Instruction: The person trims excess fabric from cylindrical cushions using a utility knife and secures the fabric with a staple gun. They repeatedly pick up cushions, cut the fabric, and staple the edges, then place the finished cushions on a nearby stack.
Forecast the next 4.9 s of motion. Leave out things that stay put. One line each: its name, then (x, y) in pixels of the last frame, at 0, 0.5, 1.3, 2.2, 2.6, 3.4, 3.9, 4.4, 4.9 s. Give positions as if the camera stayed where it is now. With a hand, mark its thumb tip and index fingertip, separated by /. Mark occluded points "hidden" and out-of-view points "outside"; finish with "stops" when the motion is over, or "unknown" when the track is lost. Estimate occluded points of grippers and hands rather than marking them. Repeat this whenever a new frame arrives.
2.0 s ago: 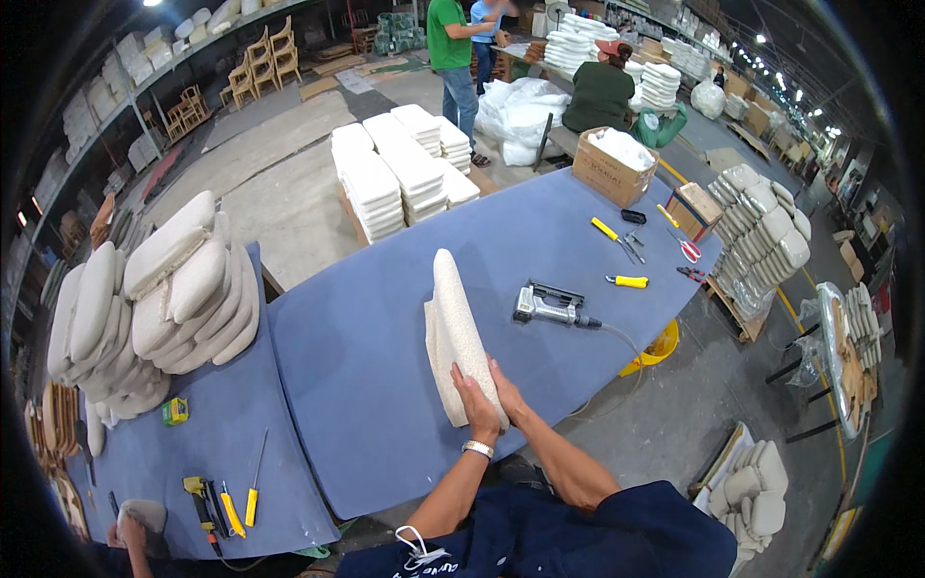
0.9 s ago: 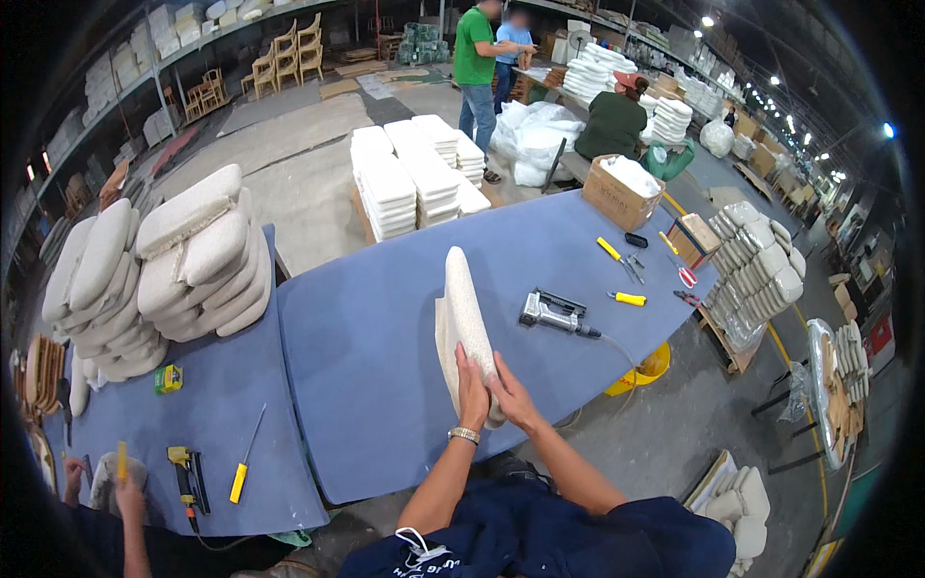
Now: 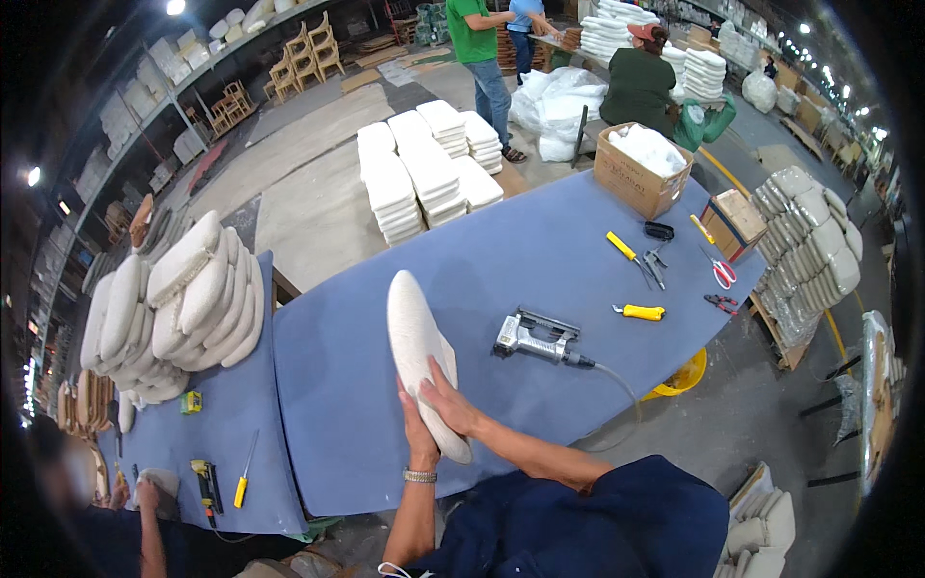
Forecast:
cream fabric-covered cushion: (423, 361) (428, 357) (357, 479) (467, 457) (461, 448) (482, 427) stops
left hand: (399, 400)/(411, 381) (385, 281)/(393, 274) (263, 510)/(275, 493) (429, 524)/(446, 529) (420, 512)/(413, 515) (459, 380)/(462, 376) (460, 376)/(464, 376) (482, 378)/(479, 368) (475, 377)/(475, 371)
right hand: (422, 381)/(429, 358) (407, 274)/(383, 279) (414, 414)/(416, 407) (470, 341)/(459, 351) (471, 354)/(458, 354) (482, 381)/(471, 366) (488, 372)/(489, 368) (494, 368)/(495, 362) (494, 371)/(497, 367)

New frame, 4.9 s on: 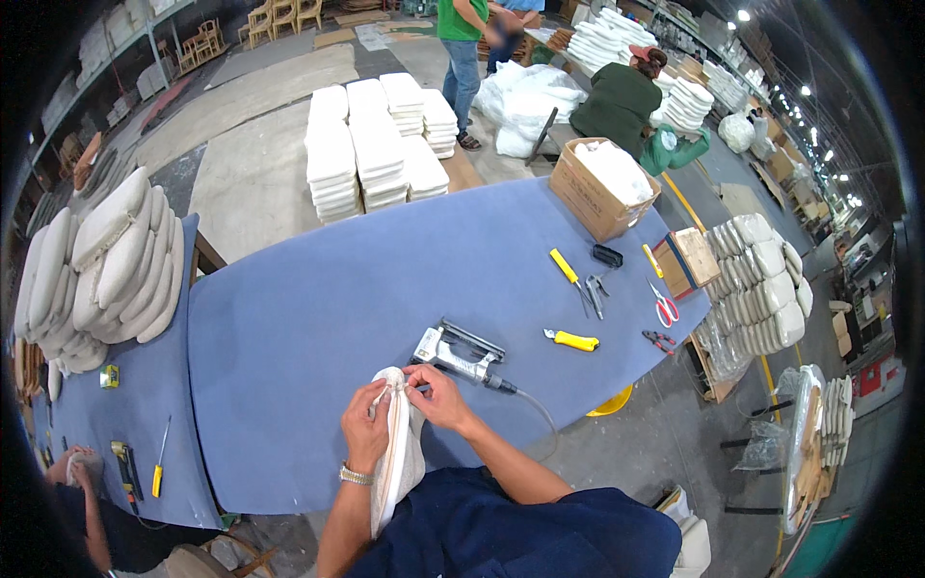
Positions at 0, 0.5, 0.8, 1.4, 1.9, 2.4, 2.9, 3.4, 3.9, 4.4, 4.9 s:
cream fabric-covered cushion: (395, 448) (395, 446) (396, 448) (379, 474) (370, 485) (369, 484) (393, 452) (389, 458) (389, 452) (389, 450) (391, 444)
yellow utility knife: (574, 340) (574, 340) (574, 340) (575, 341) (563, 333) (557, 341) (487, 381) (423, 409) (418, 404) (436, 402) (545, 345)
left hand: (386, 396)/(386, 388) (388, 396)/(387, 387) (388, 396)/(386, 386) (411, 397)/(404, 379) (417, 384)/(415, 375) (405, 385)/(403, 370) (379, 394)/(384, 385) (397, 418)/(394, 404) (379, 407)/(378, 399) (378, 407)/(379, 402) (371, 398)/(374, 394)
right hand: (407, 389)/(411, 385) (409, 389)/(414, 386) (409, 390)/(415, 388) (556, 344)/(561, 325) (578, 340)/(581, 326) (565, 345)/(572, 339) (503, 368)/(495, 353) (413, 399)/(418, 398) (406, 394)/(413, 390) (427, 387)/(432, 383) (538, 343)/(542, 335)

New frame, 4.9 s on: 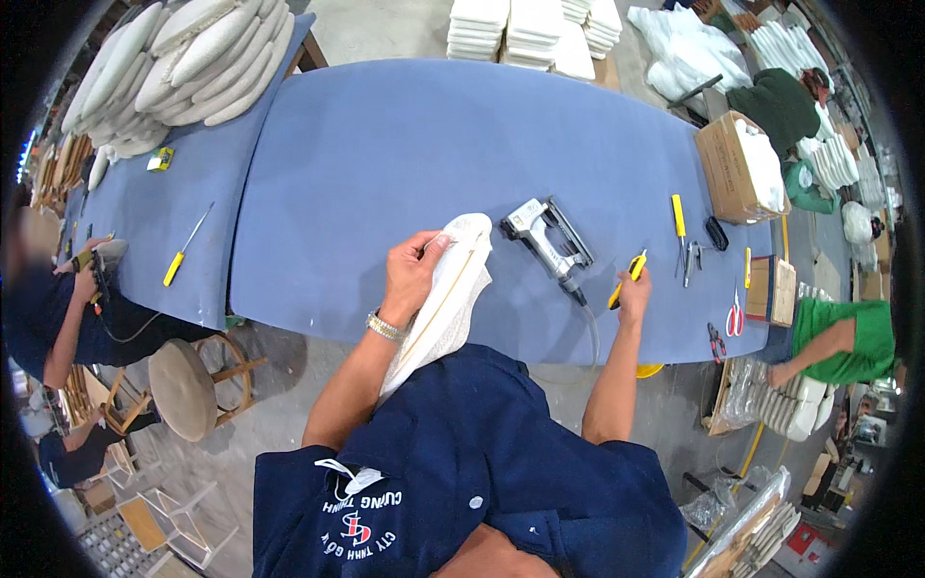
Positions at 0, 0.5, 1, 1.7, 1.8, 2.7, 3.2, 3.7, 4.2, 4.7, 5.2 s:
cream fabric-covered cushion: (444, 298) (419, 316) (430, 298) (437, 302) (438, 299) (437, 305) (437, 308) (447, 304) (447, 304) (434, 308) (439, 304)
yellow utility knife: (630, 277) (408, 214) (396, 249) (442, 259) (439, 257) (450, 249) (451, 257) (444, 268) (528, 299) (477, 302) (475, 303)
left hand: (446, 241)/(449, 238) (405, 206)/(413, 195) (391, 228)/(408, 225) (444, 267)/(442, 242) (439, 268)/(436, 242) (450, 260)/(446, 235) (451, 269)/(448, 246) (448, 281)/(447, 242) (489, 261)/(481, 207) (464, 252)/(467, 242) (463, 244)/(463, 237)
right hand: (620, 272)/(627, 266) (405, 243)/(415, 194) (463, 251)/(472, 238) (472, 236)/(475, 237) (473, 237)/(474, 238) (476, 239)/(478, 239) (486, 242)/(487, 243) (501, 250)/(503, 242) (529, 276)/(515, 270) (471, 279)/(475, 276) (469, 280)/(472, 280)

